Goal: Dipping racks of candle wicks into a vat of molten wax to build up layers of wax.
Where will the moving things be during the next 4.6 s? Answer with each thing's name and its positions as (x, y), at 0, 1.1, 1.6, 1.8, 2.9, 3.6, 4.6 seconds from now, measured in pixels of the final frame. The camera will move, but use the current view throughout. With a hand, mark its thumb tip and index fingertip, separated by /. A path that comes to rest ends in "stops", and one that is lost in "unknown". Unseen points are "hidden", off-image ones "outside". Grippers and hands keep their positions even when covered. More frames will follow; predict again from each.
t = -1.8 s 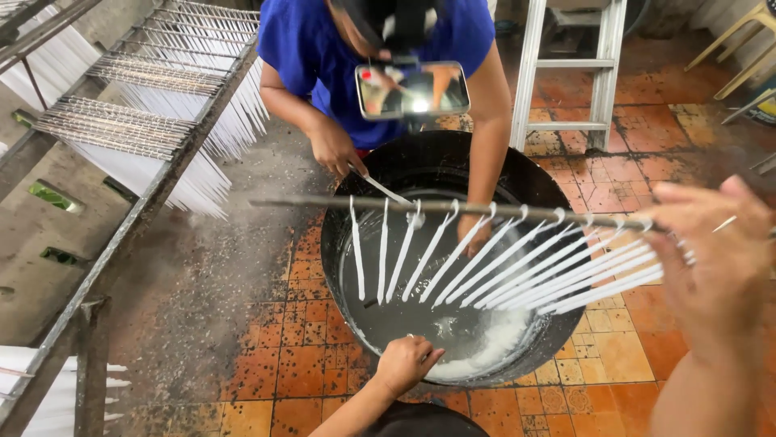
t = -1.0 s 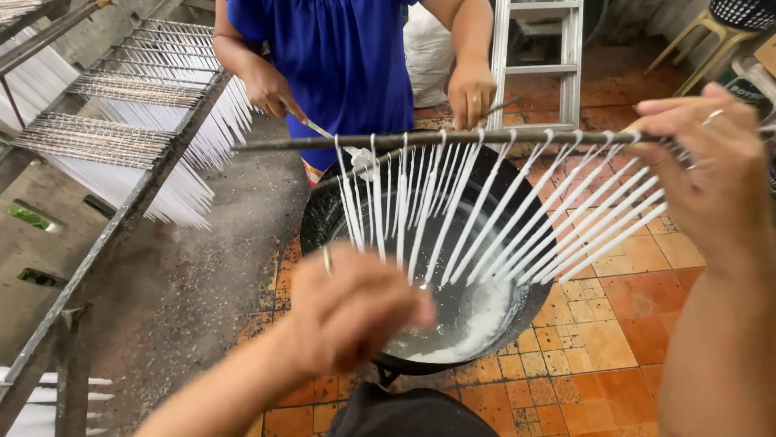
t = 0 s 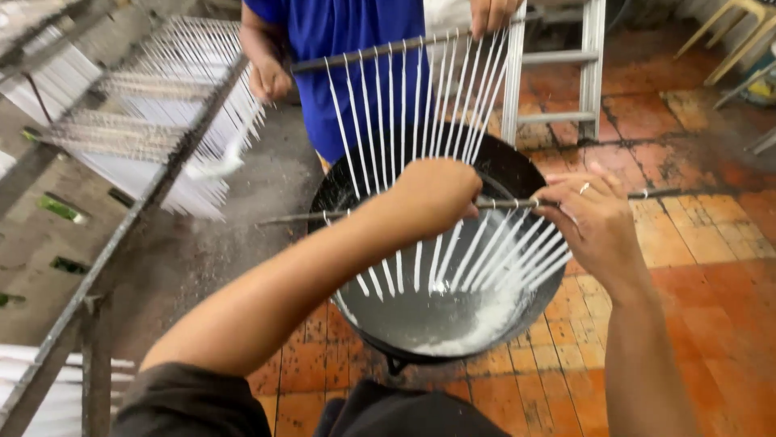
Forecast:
wooden rod with hanging white candle wicks: (467, 227) (419, 201) (421, 263) (424, 279) (429, 243) (433, 194) (444, 176)
left hand: (478, 216)/(460, 213) (415, 202)/(411, 202) (407, 271)/(414, 270) (413, 288)/(418, 286) (423, 246)/(419, 242) (427, 176)/(420, 173) (445, 154)/(436, 143)
right hand: (538, 208)/(537, 198) (518, 289)/(523, 275) (515, 281)/(519, 270) (512, 279)/(517, 268) (513, 297)/(522, 282) (577, 164)/(587, 144) (520, 146)/(526, 136)

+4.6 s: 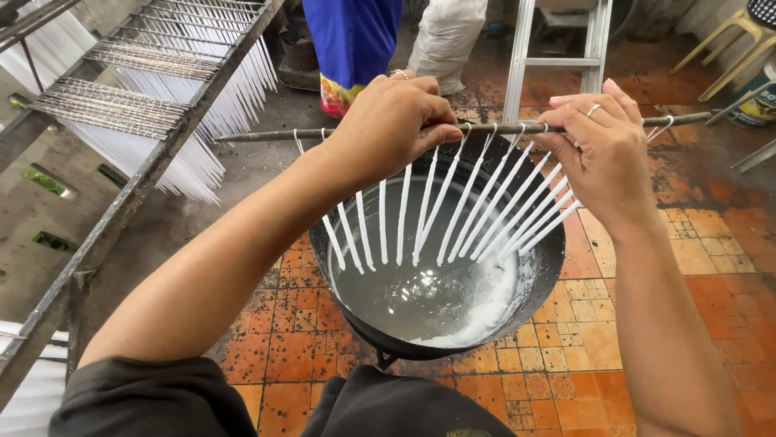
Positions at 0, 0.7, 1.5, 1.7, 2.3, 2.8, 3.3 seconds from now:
wooden rod with hanging white candle wicks: (458, 160) (462, 155) (469, 153) (470, 153) (464, 156) (468, 164) (475, 161)
left hand: (461, 137)/(452, 127) (473, 126)/(456, 129) (483, 126)/(463, 129) (480, 125)/(460, 129) (480, 127)/(458, 133) (488, 133)/(465, 135) (493, 132)/(470, 134)
right hand: (534, 135)/(540, 125) (393, 196)/(487, 156) (445, 186)/(525, 170) (485, 207)/(493, 198) (440, 239)/(440, 207) (432, 257)/(431, 226) (431, 276)/(428, 245)

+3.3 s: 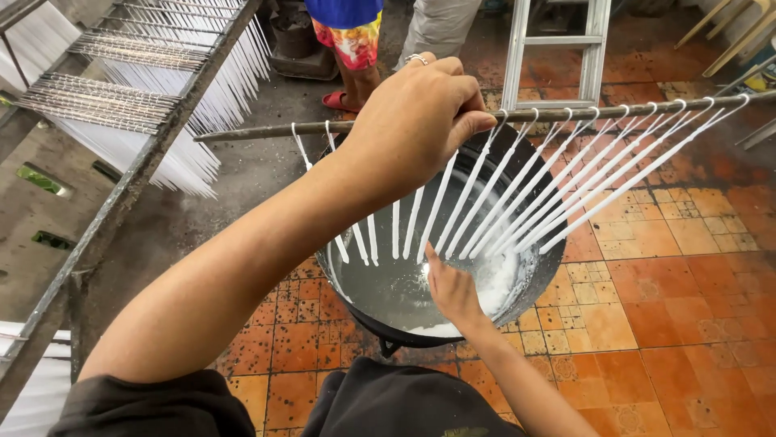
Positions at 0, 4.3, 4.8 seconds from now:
right hand: (432, 268)/(428, 236) (490, 247)/(486, 250) (384, 227)/(384, 230)

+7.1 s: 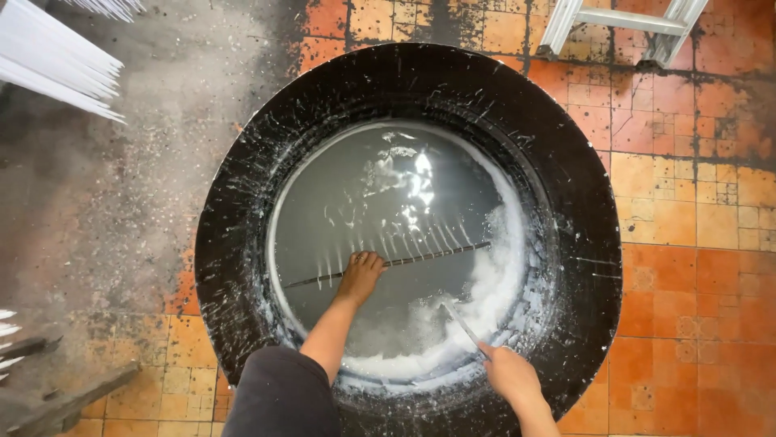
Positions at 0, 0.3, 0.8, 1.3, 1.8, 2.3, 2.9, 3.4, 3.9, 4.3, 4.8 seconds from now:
wooden rod with hanging white candle wicks: (388, 257) (391, 254) (406, 267) outside hidden hidden hidden hidden (285, 207) (293, 178) (320, 195)
wax-coated long-handled spoon: (463, 325) (463, 330) (437, 368) (444, 380) (444, 388) (447, 380) (458, 366) (417, 284) (364, 220) (446, 291) hidden
left hand: (385, 267)/(381, 262) (388, 264)/(381, 259) (399, 269)/(390, 263) outside/(421, 422) unknown
right hand: (488, 361)/(480, 343) (487, 370)/(478, 350) (469, 422)/(458, 393) (469, 431)/(459, 401) outside/(464, 407) (469, 431)/(464, 399) (472, 422)/(467, 390) (443, 339)/(428, 306) (390, 249)/(366, 224) (479, 325)/(461, 305) (447, 233)/(434, 216)

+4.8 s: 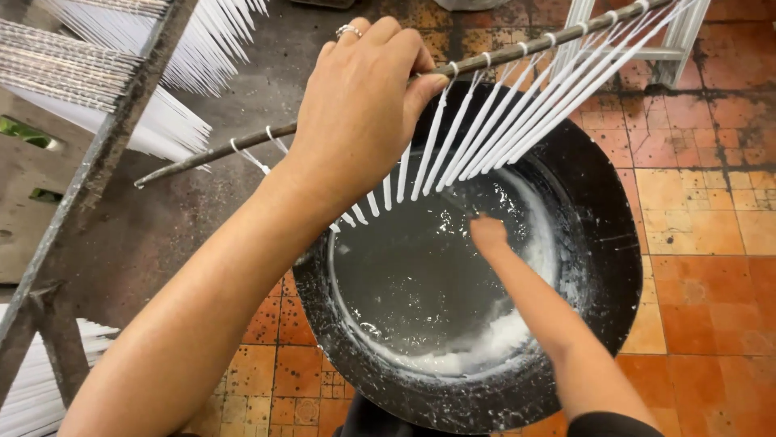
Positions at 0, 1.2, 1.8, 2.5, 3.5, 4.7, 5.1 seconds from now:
wooden rod with hanging white candle wicks: (430, 109) (434, 240) (442, 260) (456, 245) (601, 174) (603, 130) (557, 150)
wax-coated long-handled spoon: hidden (517, 305) (515, 298) (521, 312) (530, 326) (550, 278) (537, 289)
left hand: (442, 82)/(419, 79) (428, 250)/(423, 247) (437, 272)/(432, 267) (453, 245)/(444, 241) (660, 103)/(607, 126) outside/(576, 61) (593, 54)/(534, 98)
right hand: (484, 235)/(470, 222) (548, 344)/(538, 330) (548, 343)/(539, 327) (554, 348)/(538, 336) (575, 361)/(545, 340) (563, 331)/(568, 336) (554, 333)/(562, 340)

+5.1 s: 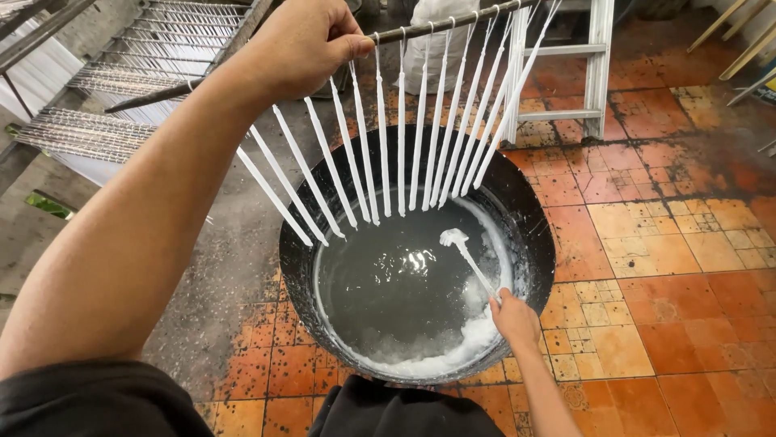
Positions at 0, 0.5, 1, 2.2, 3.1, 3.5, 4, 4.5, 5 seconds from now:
wooden rod with hanging white candle wicks: (378, 87) (367, 95) (369, 105) (360, 81) (374, 122) (378, 170) (398, 236) (405, 242) (407, 220)
wax-coated long-handled spoon: (474, 266) (473, 266) (474, 275) (449, 237) (419, 278) (449, 275) (455, 296) stops
left hand: (374, 45)/(361, 65) (374, 45)/(363, 67) (376, 40)/(380, 40) (366, 58)/(352, 62) (371, 106)/(360, 109) (378, 166)/(369, 163) (399, 247)/(396, 246) (403, 246)/(399, 247) (403, 220)/(396, 221)
right hand: (492, 299)/(500, 306) (492, 301)/(500, 302) (490, 309)/(498, 305) (470, 253)/(462, 249) (444, 296)/(436, 289) (467, 291)/(464, 290) (486, 321)/(479, 311) stops

